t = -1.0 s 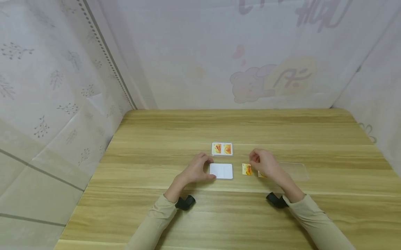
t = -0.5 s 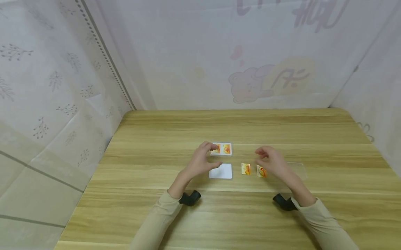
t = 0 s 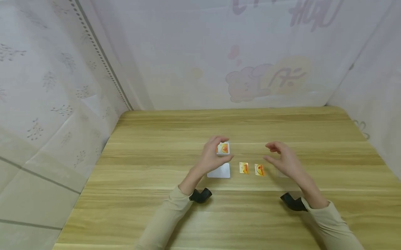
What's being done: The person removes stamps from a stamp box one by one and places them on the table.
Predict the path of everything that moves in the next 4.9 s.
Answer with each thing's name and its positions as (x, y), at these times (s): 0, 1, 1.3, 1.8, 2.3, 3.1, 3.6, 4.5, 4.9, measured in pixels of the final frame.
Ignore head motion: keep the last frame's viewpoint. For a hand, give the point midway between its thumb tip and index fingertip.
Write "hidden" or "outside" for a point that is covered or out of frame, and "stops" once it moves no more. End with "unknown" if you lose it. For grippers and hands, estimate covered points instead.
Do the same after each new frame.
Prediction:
clear plastic box lid: (288, 169) (288, 169) (288, 169) (288, 169) (289, 168) (289, 166) (283, 162) (266, 157) (259, 159)
left hand: (227, 149) (260, 154) (270, 157) (277, 164) (277, 166) (276, 163) (270, 160) (253, 157) (246, 158)
right hand: (262, 153) (287, 154) (294, 156) (294, 164) (292, 167) (291, 167) (286, 164) (270, 161) (262, 161)

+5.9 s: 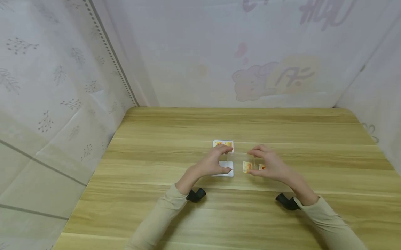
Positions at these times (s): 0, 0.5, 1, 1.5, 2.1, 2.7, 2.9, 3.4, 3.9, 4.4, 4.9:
clear plastic box lid: (241, 160) (229, 163) (222, 167) stops
left hand: (228, 161) (216, 163) (210, 167) (209, 169) (209, 168) (209, 164) (206, 154) (210, 147) stops
right hand: (243, 164) (232, 165) (224, 169) (223, 170) (222, 171) (222, 166) (225, 157) (225, 148) (221, 147) stops

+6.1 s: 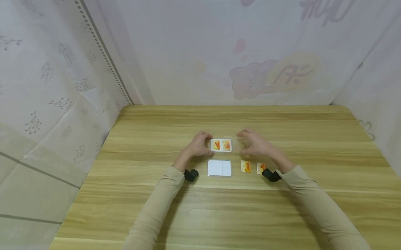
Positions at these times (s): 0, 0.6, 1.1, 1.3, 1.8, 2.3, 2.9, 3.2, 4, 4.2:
clear plastic box lid: (234, 143) (244, 144) (254, 143) (256, 143) (264, 143) (272, 145) (280, 147) (282, 148) stops
right hand: (234, 144) (244, 145) (253, 144) (256, 144) (263, 144) (272, 146) (280, 148) stops

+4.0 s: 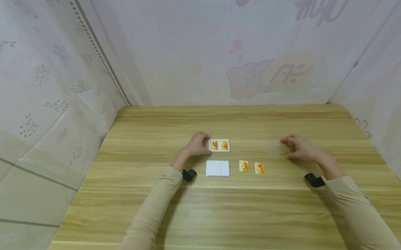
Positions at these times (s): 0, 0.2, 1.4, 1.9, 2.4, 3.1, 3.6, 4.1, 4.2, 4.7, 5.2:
right hand: (280, 150) (278, 148) (235, 139) (223, 140) (219, 141) (219, 144) (220, 144) stops

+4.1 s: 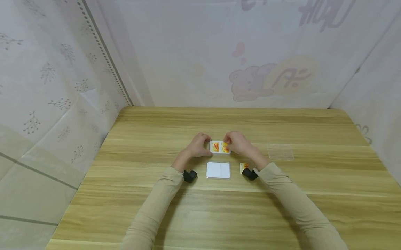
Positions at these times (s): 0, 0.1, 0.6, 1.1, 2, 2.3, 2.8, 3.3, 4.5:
yellow and orange stamp: (226, 147) (225, 148) (225, 148) (226, 147) (231, 145) (235, 145) (242, 145) (250, 145) (259, 148)
right hand: (221, 146) (221, 146) (222, 145) (222, 143) (227, 141) (231, 141) (239, 141) (247, 141) (256, 144)

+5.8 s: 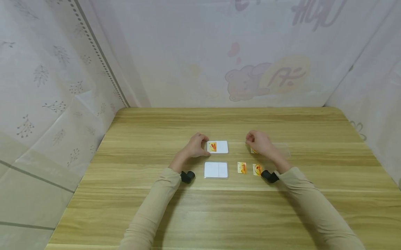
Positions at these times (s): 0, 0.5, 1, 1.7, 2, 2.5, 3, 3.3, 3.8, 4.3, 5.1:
right hand: (243, 142) (229, 139) (220, 140) (210, 142) (209, 143) (208, 144) (208, 145) (208, 145) (209, 143) (210, 141) (216, 140)

